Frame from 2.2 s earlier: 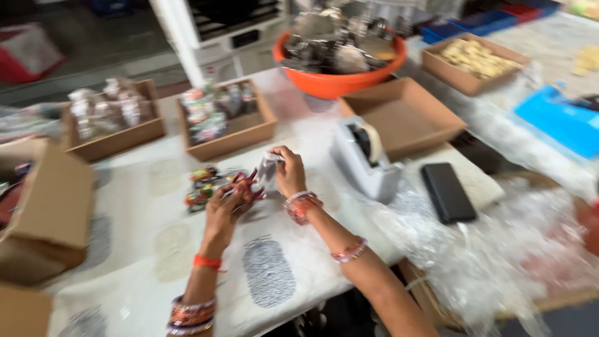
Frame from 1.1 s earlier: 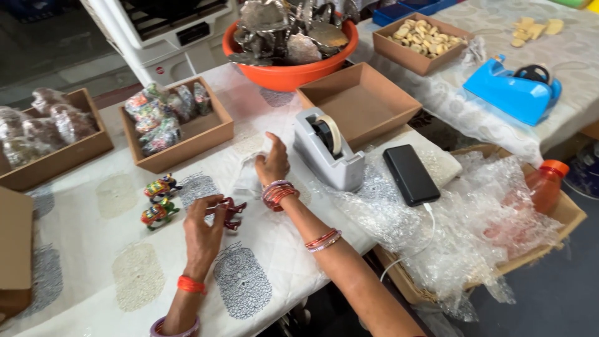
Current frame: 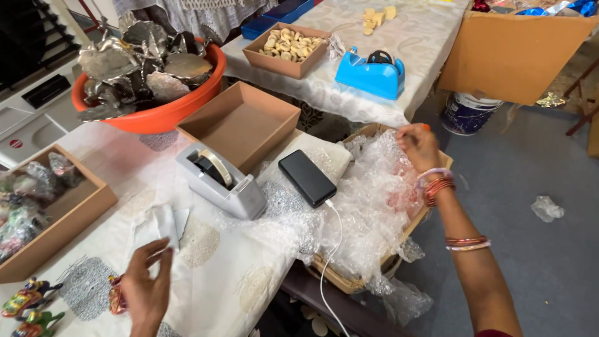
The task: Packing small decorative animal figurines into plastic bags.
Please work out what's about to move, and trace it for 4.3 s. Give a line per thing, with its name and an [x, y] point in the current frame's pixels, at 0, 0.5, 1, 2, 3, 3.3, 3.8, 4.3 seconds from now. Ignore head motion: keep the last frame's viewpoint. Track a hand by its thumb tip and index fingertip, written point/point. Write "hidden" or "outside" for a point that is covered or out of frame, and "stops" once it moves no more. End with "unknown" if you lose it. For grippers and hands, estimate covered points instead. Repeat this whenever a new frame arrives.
clear plastic bag: hidden hidden [381, 137] [374, 157] [232, 193] [137, 258] [57, 322] outside
left hand: [170, 251]/[164, 242] [187, 219]/[184, 211] [182, 219]/[182, 213] [176, 224]/[176, 218] [214, 251]/[176, 224] [140, 305]/[121, 300] [44, 330]/[37, 333] outside
right hand: [404, 135]/[401, 131] [363, 145]/[366, 120] [389, 116]/[384, 113] [377, 156]/[378, 156] [233, 179]/[234, 179] [136, 244]/[153, 245] [48, 301]/[50, 270] [128, 279]/[87, 252]

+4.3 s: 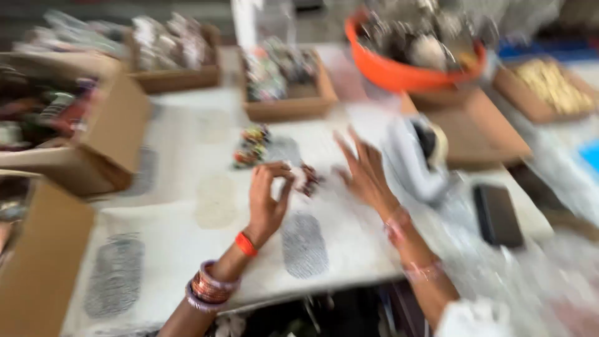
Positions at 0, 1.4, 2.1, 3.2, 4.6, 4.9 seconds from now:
green camel figurine: [247, 157] [257, 163] [260, 154] [237, 179] stops
light grey cloth: hidden [271, 243] [262, 215] [247, 198] stops
clear plastic bag: [296, 178] hidden hidden [280, 178] [277, 177] [285, 179]
left hand: [289, 179]/[287, 173] [267, 183]/[260, 174] [256, 167]/[246, 155] [272, 167]/[271, 142] [279, 162]/[260, 140] [279, 161]/[264, 145]
right hand: [334, 171]/[337, 134] [280, 228]/[273, 184] [273, 198]/[269, 187] [295, 162]/[279, 157] [285, 172]/[286, 147] [298, 151]/[302, 129]

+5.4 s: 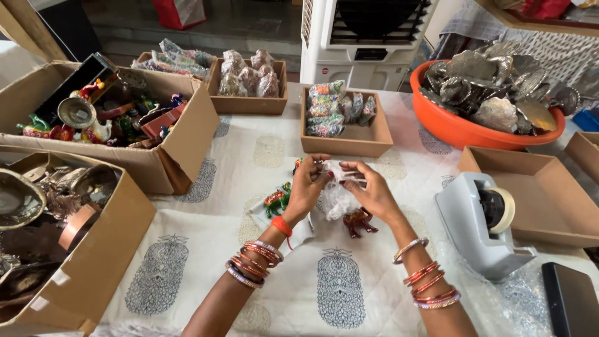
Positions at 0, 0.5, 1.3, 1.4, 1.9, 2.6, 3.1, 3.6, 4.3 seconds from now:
clear plastic bag: [336, 190] [345, 172] [341, 178] [339, 178] [348, 181] [345, 175] [345, 174] [330, 186] [333, 183]
left hand: [332, 176]/[328, 158] [329, 159]/[325, 146] [328, 162]/[330, 161] [316, 157]/[322, 159] [338, 175]/[337, 179] [324, 158]/[323, 163] [322, 157]/[323, 161] [320, 165]/[322, 170] [320, 167]/[322, 172]
right hand: [343, 181]/[342, 166] [365, 154]/[358, 156] [359, 157]/[353, 163] [362, 157]/[355, 164] [370, 156]/[363, 162] [373, 155]/[365, 163] [374, 158]/[367, 163] [330, 183]/[333, 166] [346, 165]/[344, 169]

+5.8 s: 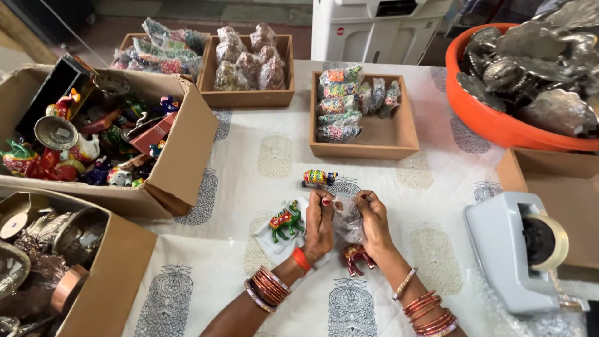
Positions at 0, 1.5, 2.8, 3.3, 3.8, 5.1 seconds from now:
clear plastic bag: [347, 220] [351, 276] [356, 248] stops
left hand: [328, 197]/[331, 201] [373, 259]/[375, 251] [360, 220]/[361, 213] stops
right hand: [361, 196]/[356, 198] [425, 221]/[418, 212] [461, 323]/[474, 317] [466, 328]/[472, 318] [480, 325]/[481, 317] outside/[489, 324]

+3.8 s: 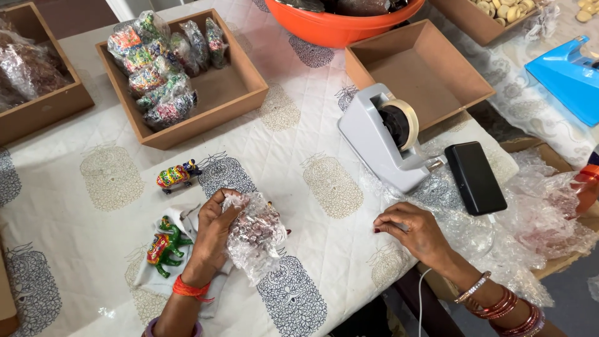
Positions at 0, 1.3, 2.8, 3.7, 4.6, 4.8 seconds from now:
clear plastic bag: [255, 235] [255, 235] [269, 216] [271, 217] [261, 236] [261, 233]
left hand: [241, 205]/[241, 198] [244, 201]/[243, 197] [233, 195]/[234, 194] [250, 216]/[225, 184] [206, 214]/[206, 207] [200, 208]/[202, 207]
right hand: [380, 230]/[378, 224] [424, 248]/[385, 228] [297, 201]/[281, 183] [275, 200]/[263, 181] [273, 198]/[265, 192] [274, 196]/[269, 194]

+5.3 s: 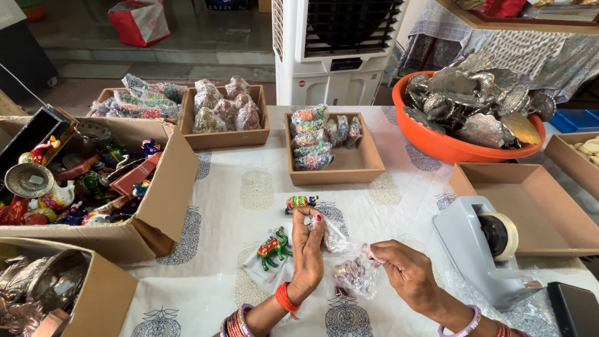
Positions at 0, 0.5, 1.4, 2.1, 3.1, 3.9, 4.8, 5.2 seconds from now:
clear plastic bag: [350, 260] [347, 270] [352, 267] [356, 255] [334, 239] [328, 248] [348, 254] [351, 259]
left hand: [319, 218]/[318, 218] [319, 215]/[329, 213] [342, 243]/[335, 243] [370, 317]/[378, 310] [353, 256]/[349, 238] [345, 245]/[347, 245] stops
right hand: [378, 256]/[375, 250] [392, 258]/[378, 244] [386, 261]/[380, 255] [385, 241]/[379, 234] [372, 252]/[371, 236] [369, 249]/[366, 241] [384, 243]/[378, 242] [392, 250]/[386, 249]

